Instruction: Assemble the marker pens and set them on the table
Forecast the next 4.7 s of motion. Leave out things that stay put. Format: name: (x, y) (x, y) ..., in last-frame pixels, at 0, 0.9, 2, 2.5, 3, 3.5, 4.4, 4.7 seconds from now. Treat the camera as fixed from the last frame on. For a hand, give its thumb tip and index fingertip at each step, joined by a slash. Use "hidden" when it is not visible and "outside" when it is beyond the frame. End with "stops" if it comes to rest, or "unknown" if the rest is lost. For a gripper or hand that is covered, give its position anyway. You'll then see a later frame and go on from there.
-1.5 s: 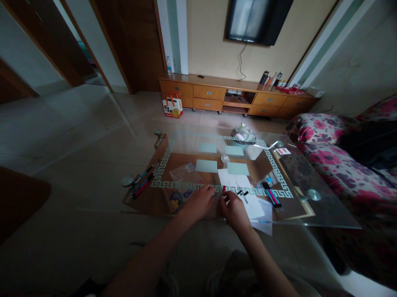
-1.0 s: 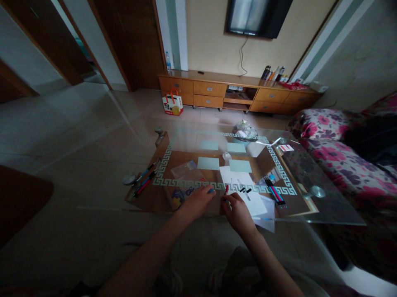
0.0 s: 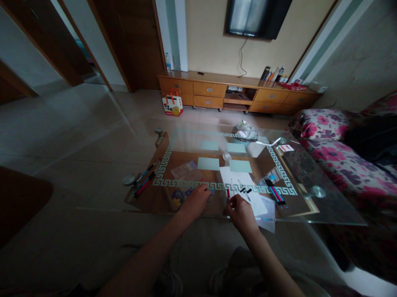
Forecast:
red pen barrel: (228, 195) (219, 194) (216, 195) (219, 192) (209, 185) (201, 178) stops
left hand: (209, 195)/(212, 199) (211, 185)/(211, 184) (212, 189)/(217, 188) (215, 194)/(219, 184) (210, 188)/(212, 185) (203, 180)/(204, 178) (206, 184)/(206, 184) (204, 183)/(205, 183)
right hand: (232, 206)/(231, 204) (221, 201)/(219, 199) (220, 203)/(217, 200) (222, 201)/(219, 197) (226, 201)/(224, 195) (232, 204)/(228, 199) (236, 208)/(232, 203) (234, 208)/(230, 200)

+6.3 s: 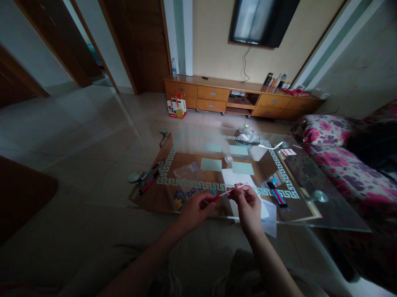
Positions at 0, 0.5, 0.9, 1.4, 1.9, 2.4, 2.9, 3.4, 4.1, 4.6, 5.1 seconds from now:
thin white pen refill: (226, 193) (225, 194) (223, 195) (222, 196) (222, 197) (220, 196) (219, 194) (217, 193) (208, 185) stops
left hand: (216, 204)/(218, 202) (216, 205)/(218, 200) (215, 204)/(218, 201) (214, 203)/(217, 202) (217, 206)/(219, 207) (218, 210)/(219, 209) (217, 216)/(218, 194) (217, 214)/(218, 193) (211, 202)/(209, 185) stops
right hand: (238, 189)/(237, 189) (229, 193)/(229, 191) (230, 192)/(228, 194) (227, 195)/(227, 197) (226, 194)/(226, 197) (223, 196)/(223, 198) (220, 197)/(219, 198) (218, 199)/(216, 200) (234, 205)/(234, 195) stops

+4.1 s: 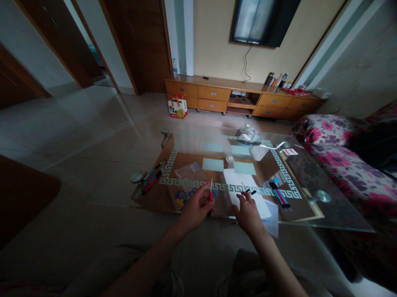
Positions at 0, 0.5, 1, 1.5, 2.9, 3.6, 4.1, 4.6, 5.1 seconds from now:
red pen barrel: (211, 199) (211, 199) (211, 198) (211, 198) (214, 207) (214, 209) stops
thin white pen refill: (212, 186) (212, 185) (212, 186) (212, 186) (219, 197) (221, 199) stops
left hand: (215, 202)/(212, 185) (214, 202)/(212, 186) (214, 202)/(212, 186) (214, 202)/(213, 186) (216, 212)/(220, 196) (216, 216)/(223, 200) stops
right hand: (237, 205)/(236, 195) (239, 205)/(236, 193) (240, 205)/(235, 196) (241, 205)/(237, 200) (230, 192)/(231, 191) stops

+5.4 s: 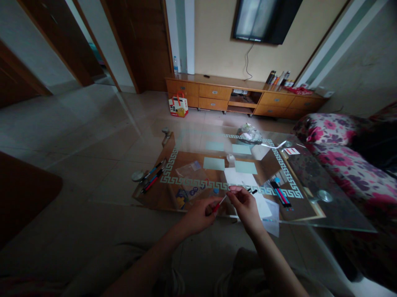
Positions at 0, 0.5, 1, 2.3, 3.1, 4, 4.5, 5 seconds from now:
black pen grip section: (249, 191) (249, 191) (249, 191) (249, 191) (247, 191) (239, 188) (234, 191) (232, 192)
right hand: (230, 193)/(230, 188) (230, 193)/(230, 188) (229, 194)/(230, 189) (226, 197)/(226, 190) (243, 195)/(247, 187) (244, 189)/(243, 184) (240, 190)/(242, 183) (238, 191)/(239, 185)

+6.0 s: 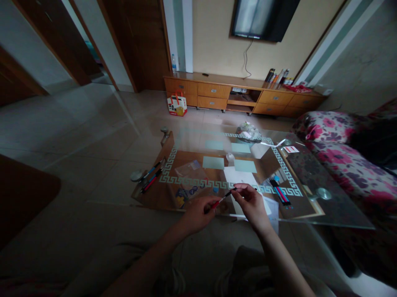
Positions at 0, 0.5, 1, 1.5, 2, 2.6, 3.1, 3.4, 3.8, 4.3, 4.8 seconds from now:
black pen grip section: (229, 194) (224, 198) (223, 200) stops
left hand: (217, 209)/(223, 201) (217, 210)/(222, 202) (217, 210)/(223, 201) (216, 206)/(219, 203) (216, 205)/(219, 204) (214, 204)/(219, 200) (214, 204)/(218, 201) stops
right hand: (234, 192)/(235, 187) (229, 196)/(230, 191) (228, 198)/(229, 194) (226, 201)/(226, 198) (227, 197)/(229, 208) (226, 201)/(225, 201) (226, 202)/(225, 204) (224, 203)/(224, 202) (225, 201)/(225, 204) (225, 200)/(224, 203) (242, 194)/(251, 186)

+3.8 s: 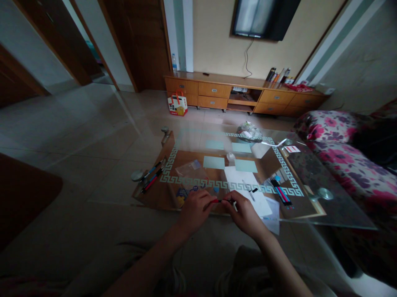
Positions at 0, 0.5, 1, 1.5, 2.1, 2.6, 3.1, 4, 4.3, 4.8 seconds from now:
black pen grip section: (222, 201) (221, 201) (222, 202) (222, 202) (220, 198) (220, 197) (218, 194) stops
black pen cap: (255, 190) (255, 190) (255, 190) (255, 190) (242, 186) (236, 189) (232, 190) (229, 192) stops
right hand: (225, 201)/(225, 204) (226, 200)/(225, 203) (242, 194)/(252, 186) (242, 195)/(254, 187) (242, 189)/(244, 183) (237, 190)/(238, 184) (237, 190)/(235, 185) (235, 192)/(231, 187) stops

